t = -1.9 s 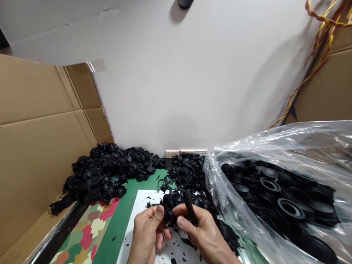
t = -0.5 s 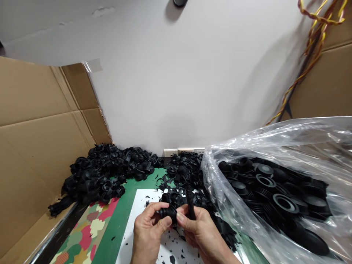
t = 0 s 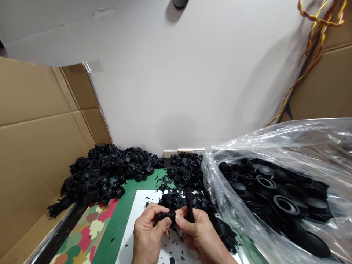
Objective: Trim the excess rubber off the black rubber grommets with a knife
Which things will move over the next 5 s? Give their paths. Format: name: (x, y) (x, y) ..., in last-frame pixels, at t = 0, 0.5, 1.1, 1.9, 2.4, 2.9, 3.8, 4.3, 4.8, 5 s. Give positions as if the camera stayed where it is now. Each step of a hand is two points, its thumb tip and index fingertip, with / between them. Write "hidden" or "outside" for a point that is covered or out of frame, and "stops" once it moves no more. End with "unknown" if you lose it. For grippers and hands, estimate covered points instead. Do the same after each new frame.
black-handled trimming knife: (190, 206) (192, 205) (204, 199) (203, 214) (200, 215) (200, 217) (210, 203) stops
left hand: (171, 216)/(169, 213) (170, 218)/(169, 212) (170, 218)/(168, 212) (171, 218)/(169, 213) (171, 220)/(171, 215) (173, 221)/(171, 217) (176, 225)/(173, 215) (174, 224)/(173, 214) (174, 223)/(172, 214) (171, 222)/(170, 213)
right hand: (172, 213)/(176, 222) (177, 206)/(179, 216) (190, 201)/(188, 203) (181, 216)/(180, 215) (180, 215)/(179, 215) (179, 218)/(176, 221) (192, 202)/(191, 202) (192, 204)/(191, 204) (196, 200)/(190, 201) (196, 201)/(189, 200)

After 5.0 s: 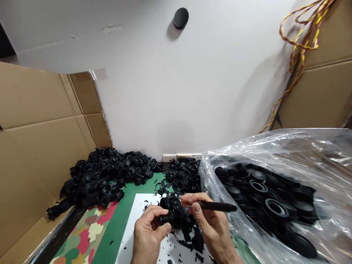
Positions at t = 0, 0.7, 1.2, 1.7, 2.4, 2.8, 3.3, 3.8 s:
black-handled trimming knife: (210, 206) (205, 211) (197, 218) (203, 218) (199, 224) (211, 211) (202, 210) (200, 216)
left hand: (170, 224)/(169, 215) (166, 216)/(167, 216) (169, 221)/(168, 221) (169, 223)/(168, 221) (169, 224)/(168, 221) (170, 225)/(170, 221) (170, 219)/(169, 218) (168, 218)/(169, 219)
right hand: (194, 203)/(187, 203) (187, 210)/(184, 207) (181, 219)/(177, 218) (183, 216)/(180, 218) (180, 222)/(177, 224) (190, 209)/(187, 211) (186, 211)/(184, 213) (183, 218)/(180, 218)

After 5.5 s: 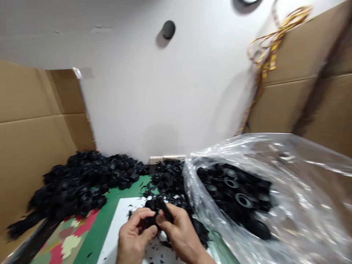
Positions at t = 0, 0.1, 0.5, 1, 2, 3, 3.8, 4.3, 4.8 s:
black-handled trimming knife: (167, 213) (175, 198) hidden hidden (172, 217) (183, 207) (194, 199) (186, 206) (184, 205)
black ribbed rubber grommet: (149, 221) (144, 211) (185, 191) hidden hidden hidden hidden hidden hidden
black ribbed rubber grommet: hidden hidden hidden hidden (150, 216) (156, 213) (157, 208) (156, 212) (156, 213)
black molded rubber sheet with ragged edges: hidden hidden hidden hidden (160, 225) (167, 221) (166, 211) (162, 205) (164, 208)
left hand: (160, 228)/(154, 218) (151, 213)/(147, 204) (186, 194)/(180, 179) (177, 190)/(181, 182) (149, 224)/(152, 212) (157, 209)/(152, 219) (152, 202)/(153, 207) (158, 209)/(160, 209) (159, 212)/(158, 217)
right hand: (158, 217)/(160, 226) (171, 197)/(171, 209) unknown

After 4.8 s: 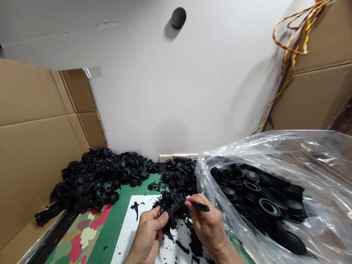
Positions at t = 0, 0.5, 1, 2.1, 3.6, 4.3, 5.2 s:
black-handled trimming knife: (198, 205) (204, 202) (199, 209) (197, 211) (199, 210) (197, 214) (201, 203)
black molded rubber sheet with ragged edges: (177, 208) (178, 213) (176, 207) (175, 213) (174, 213) (174, 211) (178, 216)
left hand: (172, 211)/(171, 216) (167, 208)/(167, 214) (172, 213)/(171, 217) (167, 207)/(167, 210) (165, 206)/(164, 215) (173, 210)/(171, 219) (165, 203)/(167, 211)
right hand: (190, 200)/(187, 206) (187, 200)/(186, 202) (180, 206)/(179, 208) (179, 211)/(178, 210) (181, 211)/(179, 207) (178, 211)/(176, 212) (190, 201)/(186, 204)

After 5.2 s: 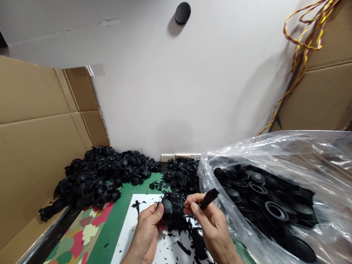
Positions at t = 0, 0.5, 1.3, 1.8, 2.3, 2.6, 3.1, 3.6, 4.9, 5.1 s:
black-handled trimming knife: (203, 203) (184, 217) (185, 212) (185, 207) (179, 202) (193, 195) (193, 196) (183, 216) (179, 209) (176, 205)
black ribbed rubber grommet: (170, 209) (168, 224) (170, 217) (171, 219) (170, 224) (169, 211) (166, 217) (166, 217) (169, 218) (169, 221)
black molded rubber sheet with ragged edges: (179, 216) (179, 232) (183, 233) (183, 235) (174, 233) (182, 225) (183, 222) (176, 233) (174, 236) (173, 238)
left hand: (166, 202)/(168, 210) (169, 212)/(171, 217) (177, 221)/(176, 205) (176, 226)/(182, 215) (169, 230)/(180, 236) (170, 221)/(170, 203) (165, 204)/(164, 217) (164, 203)/(163, 215) (174, 218)/(167, 224) (171, 214)/(166, 222)
right hand: (192, 201)/(188, 204) (176, 220)/(169, 216) (181, 213)/(180, 218) (180, 210)/(179, 218) (180, 200)/(180, 211) (189, 195)/(188, 204) (186, 195)/(186, 203) (175, 216)/(170, 217) (177, 209)/(176, 218) (176, 206)/(176, 214)

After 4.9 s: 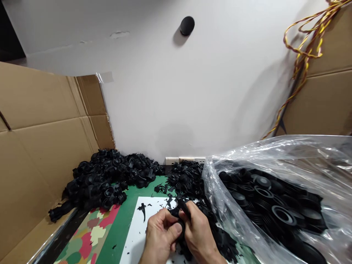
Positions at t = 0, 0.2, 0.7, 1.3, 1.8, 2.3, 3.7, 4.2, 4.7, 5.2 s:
black-handled trimming knife: (185, 210) (182, 207) (209, 191) (193, 209) (181, 220) (175, 225) (178, 243) (196, 233) (183, 237) (180, 238)
black ribbed rubber grommet: (176, 220) (177, 222) (194, 259) (166, 214) (171, 216) (171, 217) (171, 221) (163, 214) (174, 224) (176, 224)
black molded rubber sheet with ragged edges: (183, 236) (182, 238) (201, 225) (184, 248) (184, 248) (184, 248) hidden hidden hidden hidden
left hand: (182, 219)/(174, 226) (179, 216)/(173, 224) (186, 249)/(179, 246) (164, 206)/(168, 206) (170, 215)/(178, 213) (180, 220)/(175, 213) (168, 207)/(167, 212) (160, 205)/(165, 205) (172, 211)/(176, 219) (179, 219)/(180, 220)
right hand: (184, 211)/(183, 220) (183, 208)/(183, 216) (201, 196)/(198, 201) (184, 206)/(181, 209) (186, 219)/(175, 211) (184, 223)/(179, 227) (180, 236)/(178, 245) (186, 221)/(187, 238) (186, 219)/(177, 218) (181, 224)/(180, 228)

